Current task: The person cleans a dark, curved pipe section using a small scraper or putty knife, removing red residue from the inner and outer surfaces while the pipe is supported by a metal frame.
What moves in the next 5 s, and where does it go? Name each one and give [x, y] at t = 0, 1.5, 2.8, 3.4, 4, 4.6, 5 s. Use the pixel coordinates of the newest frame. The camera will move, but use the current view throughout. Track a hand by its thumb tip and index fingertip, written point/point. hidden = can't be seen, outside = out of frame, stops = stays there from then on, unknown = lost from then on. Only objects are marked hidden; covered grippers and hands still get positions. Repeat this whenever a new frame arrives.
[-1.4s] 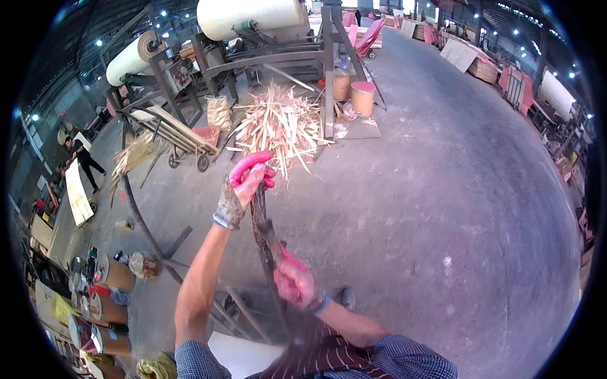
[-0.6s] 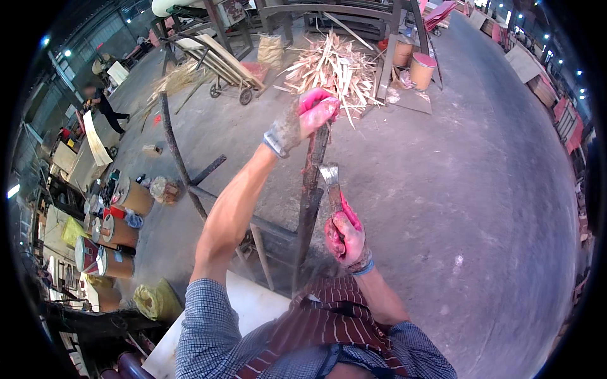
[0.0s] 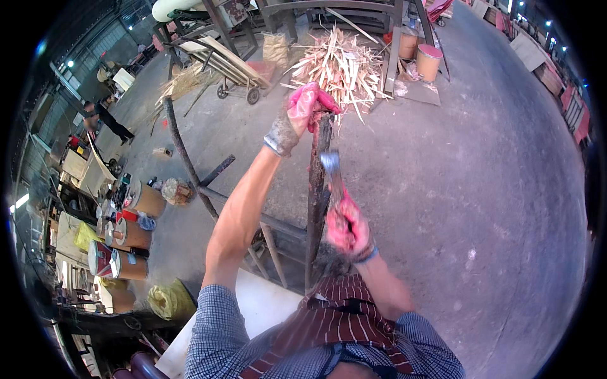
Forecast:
metal putty knife: [337, 188] [327, 214] [322, 190] [326, 189] [314, 220] [302, 218] [304, 220]
left hand: [312, 85]/[329, 105] [295, 115]/[308, 125] [306, 153]/[316, 152] [306, 129]/[312, 123] [292, 135]/[289, 130] [262, 170]/[263, 160] [250, 195]/[251, 189]
right hand: [343, 202]/[331, 184] [331, 230]/[328, 209] [321, 208]/[323, 190] [331, 201]/[325, 182] [319, 244]/[317, 220] [314, 233]/[307, 218] [328, 237]/[320, 219]

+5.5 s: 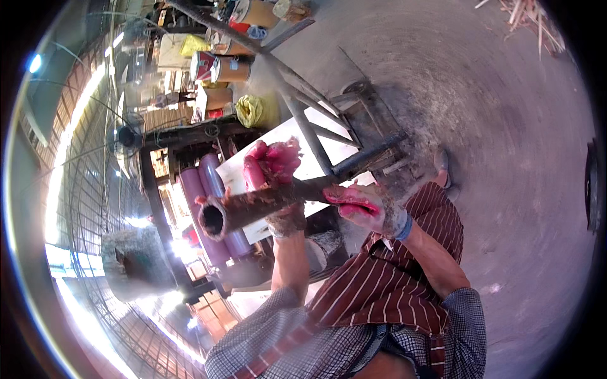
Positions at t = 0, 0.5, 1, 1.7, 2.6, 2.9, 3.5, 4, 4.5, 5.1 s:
metal putty knife: [322, 194] [342, 209] [371, 175] [342, 169] [314, 173] [318, 210] [305, 202] [306, 253] [264, 257] [306, 247]
left hand: [244, 167]/[263, 145] [232, 187]/[248, 167] [240, 239]/[239, 214] [267, 247]/[268, 244] [275, 283]/[260, 265] [201, 304]/[232, 287] [257, 356]/[271, 362] [230, 353]/[271, 330] [258, 291]/[264, 309] [219, 343]/[247, 320]
right hand: [345, 214]/[341, 195] [368, 215]/[361, 202] [379, 159]/[368, 165] [347, 158]/[338, 163] [316, 150]/[304, 169] [317, 182]/[307, 203] [298, 183]/[300, 191] [290, 235]/[289, 243] [245, 253]/[269, 254] [293, 224]/[296, 238]

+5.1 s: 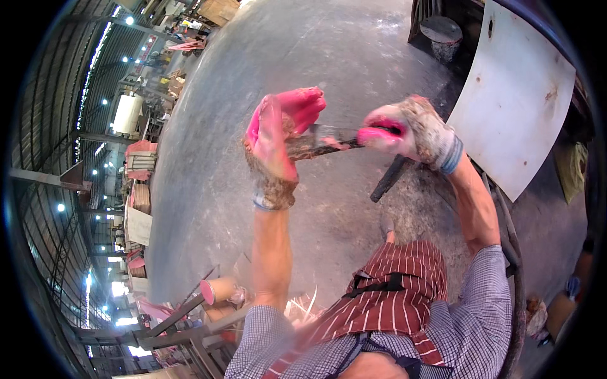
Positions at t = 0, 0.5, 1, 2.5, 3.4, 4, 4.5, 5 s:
metal putty knife: [353, 135] [402, 140] [389, 163] [346, 159] [374, 154] [376, 165] [336, 164] [337, 163]
left hand: [272, 92]/[300, 95] [279, 95]/[298, 103] [305, 168]/[328, 160] [279, 119]/[306, 121] [276, 123]/[299, 119] [286, 122]/[303, 127] [277, 127]/[311, 123] [283, 123]/[307, 125]
right hand: [372, 142]/[373, 126] [414, 147]/[412, 142] [396, 177]/[401, 163] [362, 170]/[370, 158] [386, 165]/[392, 151] [381, 175]/[385, 159] [344, 175]/[350, 166] [351, 179]/[354, 165]

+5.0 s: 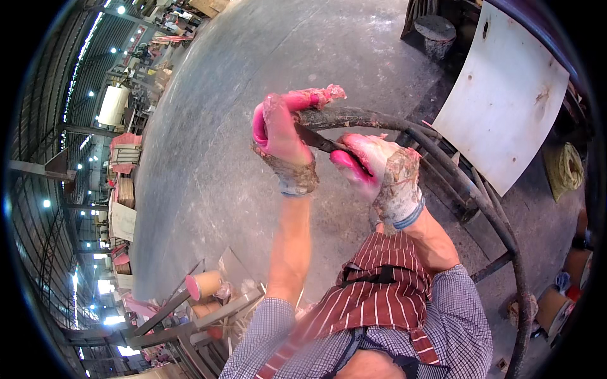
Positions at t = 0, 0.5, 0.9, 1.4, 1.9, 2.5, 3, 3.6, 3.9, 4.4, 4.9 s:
metal putty knife: [331, 146] [345, 153] [331, 143] [358, 143] [356, 140] [403, 127] [323, 140] [319, 146] [323, 148] [337, 149] [392, 141]
right hand: [346, 163]/[350, 148] [362, 163]/[365, 145] [346, 161]/[349, 141] [375, 152]/[377, 140] [370, 146]/[367, 136] [407, 134]/[405, 141] [338, 154]/[342, 142] [329, 156]/[330, 144] [340, 164]/[340, 150] [345, 158]/[347, 150] [392, 144]/[389, 151]

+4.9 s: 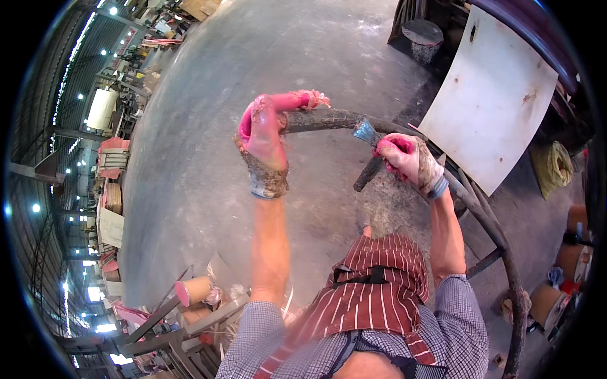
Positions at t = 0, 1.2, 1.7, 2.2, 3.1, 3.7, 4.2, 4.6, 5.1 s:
metal putty knife: [377, 141] [352, 142] [377, 135] [389, 135] [386, 144] [383, 139] [385, 137] [382, 135] [339, 190]
left hand: [261, 100]/[283, 101] [263, 95]/[284, 97] [262, 99]/[286, 100] [267, 95]/[287, 99] [265, 112]/[279, 104] [244, 88]/[277, 91] [319, 111]/[314, 91] [216, 135]/[238, 129] [305, 190]/[319, 184]
right hand: [377, 144]/[374, 151] [363, 147]/[364, 138] [376, 142]/[375, 142] [390, 137]/[393, 149] [390, 145]/[387, 158] [385, 137]/[381, 152] [390, 138]/[386, 153] [388, 135]/[383, 151] [340, 188]/[333, 205]

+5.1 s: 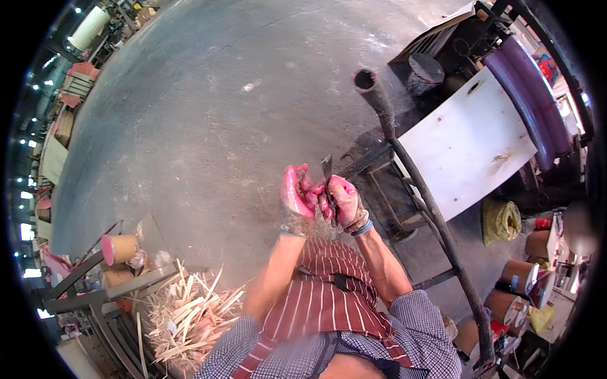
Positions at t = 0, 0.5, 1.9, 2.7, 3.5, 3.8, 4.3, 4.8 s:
metal putty knife: [328, 179] [281, 175] [317, 210] [358, 206] [351, 133] [357, 115] [361, 122] [363, 124]
left hand: [288, 168]/[304, 167] [276, 171]/[285, 171] [314, 178]/[315, 184] [330, 190]/[336, 197] [405, 131]/[416, 167] [409, 138]/[418, 173] stops
right hand: [331, 177]/[316, 193] [281, 177]/[282, 178] [317, 224]/[327, 211] [339, 233]/[357, 226] [329, 161]/[338, 139] [344, 141]/[355, 125] [355, 138]/[370, 127] [353, 146]/[363, 130]

